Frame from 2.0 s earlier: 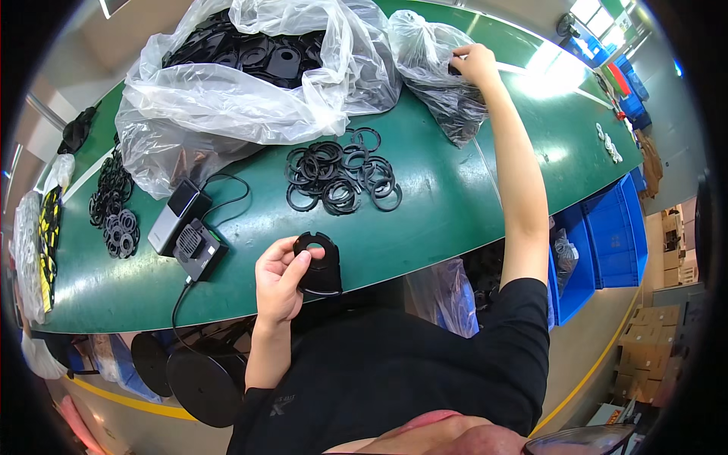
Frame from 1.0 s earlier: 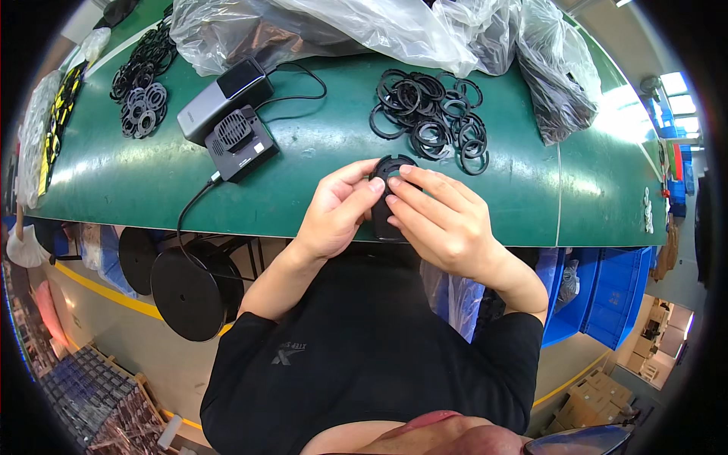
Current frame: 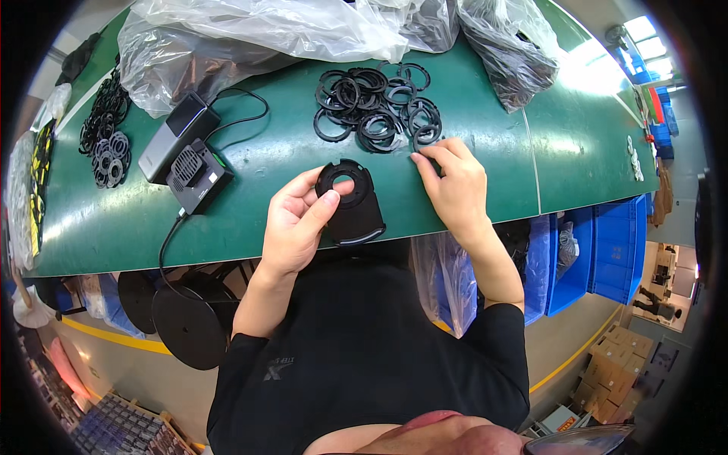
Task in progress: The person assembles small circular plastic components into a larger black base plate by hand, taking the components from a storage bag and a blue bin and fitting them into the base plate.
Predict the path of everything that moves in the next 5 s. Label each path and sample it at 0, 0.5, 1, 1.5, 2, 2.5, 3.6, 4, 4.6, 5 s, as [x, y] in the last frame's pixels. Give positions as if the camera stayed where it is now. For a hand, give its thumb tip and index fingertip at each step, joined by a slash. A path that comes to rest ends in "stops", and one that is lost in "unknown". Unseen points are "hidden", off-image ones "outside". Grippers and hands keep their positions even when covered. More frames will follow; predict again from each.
black plastic base plate: [353, 205] [352, 200] [356, 199] [357, 196] [361, 198] [360, 202] [361, 221] [359, 199] stops
small black plastic ring insert: [344, 184] [343, 181] [348, 180] [353, 177] [356, 181] [355, 185] [357, 183] [357, 182] [362, 188] [363, 191]
black split retaining ring: [425, 141] [413, 177] [411, 175] [352, 178] [353, 181] [353, 186] [361, 201] [357, 183] [361, 189] [362, 191]
left hand: [332, 193]/[338, 165] [325, 187]/[337, 161] [326, 186]/[338, 164] [330, 186]/[346, 158] [345, 197]/[352, 162] [342, 192]/[353, 164] [345, 197]/[358, 181] [348, 202]/[350, 169] [352, 211]/[347, 176] [354, 213]/[357, 185]
right hand: [422, 158]/[428, 150] [424, 199]/[426, 189] [411, 193]/[420, 151] [359, 198]/[363, 154] [363, 204]/[364, 164] [365, 205]/[363, 162] [360, 185]/[359, 178] [372, 204]/[374, 159] [374, 206]/[384, 190] [377, 207]/[387, 194]

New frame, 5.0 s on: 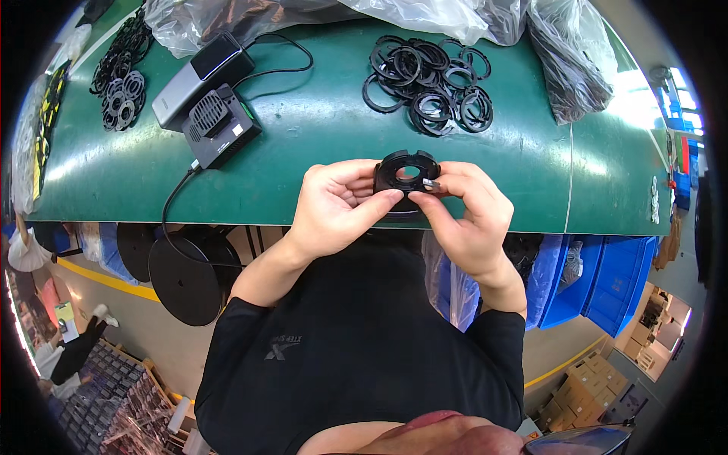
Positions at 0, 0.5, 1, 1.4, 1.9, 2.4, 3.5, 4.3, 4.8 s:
black plastic base plate: [405, 187] [402, 187] [404, 198] [399, 213] [392, 215] [390, 218] [406, 203] [410, 216] [406, 218]
left hand: [393, 195]/[401, 165] [392, 195]/[400, 163] [396, 203]/[405, 160] [394, 190]/[403, 175] [387, 192]/[391, 174] [386, 195]/[390, 178] [398, 210]/[408, 181] [400, 200]/[412, 178] [394, 193]/[405, 181]
right hand: [419, 193]/[435, 182] [417, 188]/[426, 144] [424, 183]/[425, 166] [409, 195]/[408, 179] [403, 197]/[401, 184] [399, 197]/[400, 188] [422, 207]/[436, 181] [424, 201]/[424, 189] [417, 197]/[417, 187]

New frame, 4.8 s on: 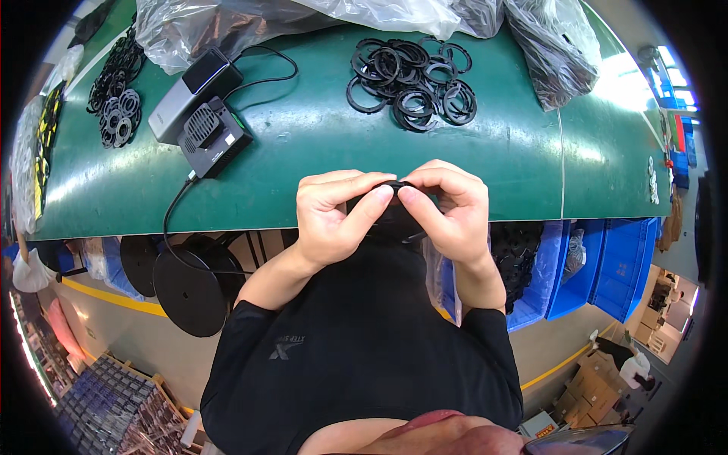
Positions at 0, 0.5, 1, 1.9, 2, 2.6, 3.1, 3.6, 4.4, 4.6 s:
black plastic base plate: [396, 213] [395, 213] [399, 215] [404, 187] [399, 188] [422, 220] [497, 268] hidden hidden hidden
left hand: [382, 189]/[392, 177] [385, 190]/[396, 179] [386, 188]/[397, 178] [387, 190]/[398, 161] [385, 190]/[394, 162] [384, 181]/[405, 176] [338, 177]/[361, 158] [360, 181]/[373, 160] [389, 190]/[397, 173] [389, 191]/[398, 175]
right hand: [405, 192]/[405, 182] [409, 191]/[406, 186] [405, 189]/[403, 184] [412, 170]/[418, 134] [403, 180]/[408, 144] [440, 187]/[431, 187] [513, 263]/[507, 265] [537, 260]/[539, 257] outside outside

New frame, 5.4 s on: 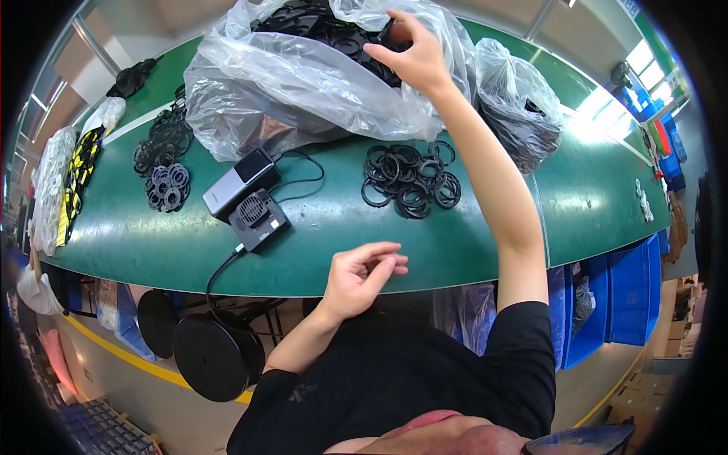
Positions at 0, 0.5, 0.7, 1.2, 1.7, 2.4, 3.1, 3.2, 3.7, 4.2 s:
black plastic base plate: [392, 35] [374, 241] [373, 247] [376, 248] [382, 244] [389, 247] [390, 250] stops
left hand: [392, 260]/[399, 247] [370, 245]/[378, 226] [363, 247]/[363, 222] [361, 242]/[358, 215] [365, 241]/[362, 211] [370, 238]/[377, 216] [376, 244]/[380, 220] [379, 248]/[384, 223] [376, 248]/[381, 225] [372, 246]/[377, 224]
right hand: [369, 49]/[393, 11] [387, 279]/[372, 243] [428, 210]/[434, 184] [519, 96]/[520, 91] [523, 92]/[525, 88] [405, 247]/[397, 231] [409, 229]/[404, 205] [404, 234]/[399, 223] [453, 202]/[456, 193] [459, 212]/[461, 208]

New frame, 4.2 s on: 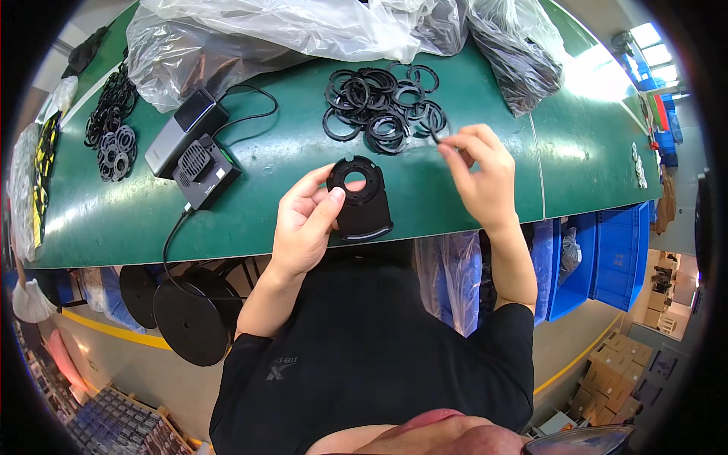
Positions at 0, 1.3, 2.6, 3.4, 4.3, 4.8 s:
black plastic base plate: [361, 200] [366, 195] [368, 218] [366, 195] [363, 193] [366, 198]
black split retaining ring: [438, 127] [357, 175] [365, 199] [363, 181] [358, 178] [362, 186]
left hand: [338, 191]/[345, 163] [342, 186]/[354, 158] [351, 195]/[354, 182] [358, 199]/[363, 173] [355, 200]/[354, 169] [358, 207]/[358, 177]
right hand: [446, 150]/[448, 145] [368, 197]/[370, 154] [365, 185]/[361, 178] [379, 197]/[387, 162] [379, 197]/[383, 161] [378, 202]/[385, 188]

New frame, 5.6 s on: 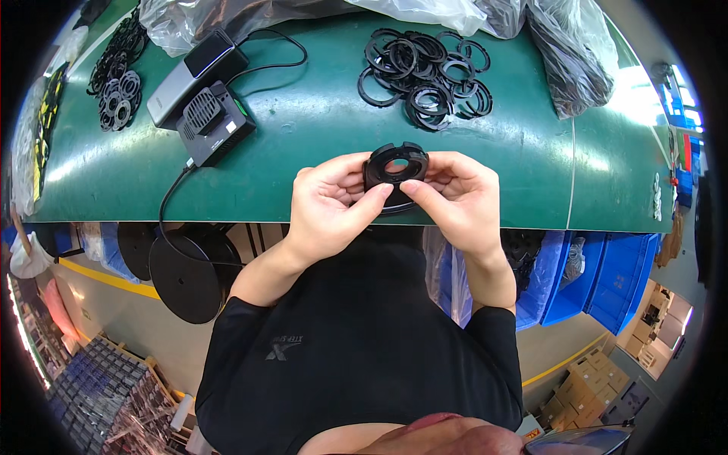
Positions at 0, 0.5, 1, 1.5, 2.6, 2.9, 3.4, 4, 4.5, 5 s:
black plastic base plate: [396, 179] [397, 185] [385, 211] [391, 214] [393, 210] [411, 191] [403, 193] [404, 184] [437, 221] [501, 259]
left hand: [386, 187]/[390, 151] [389, 188]/[387, 132] [382, 181]/[386, 169] [385, 189]/[390, 173] [386, 180]/[396, 163] [384, 189]/[402, 170] [384, 183]/[400, 164] [386, 174]/[402, 153] [389, 186]/[408, 160] [331, 170]/[352, 138]
right hand: [408, 184]/[410, 158] [421, 171]/[418, 155] [403, 191]/[401, 178] [402, 192]/[402, 180] [405, 180]/[402, 173] [431, 160]/[424, 146] [398, 190]/[402, 157] [408, 175]/[410, 140] [464, 189]/[454, 183] [520, 257]/[514, 256]

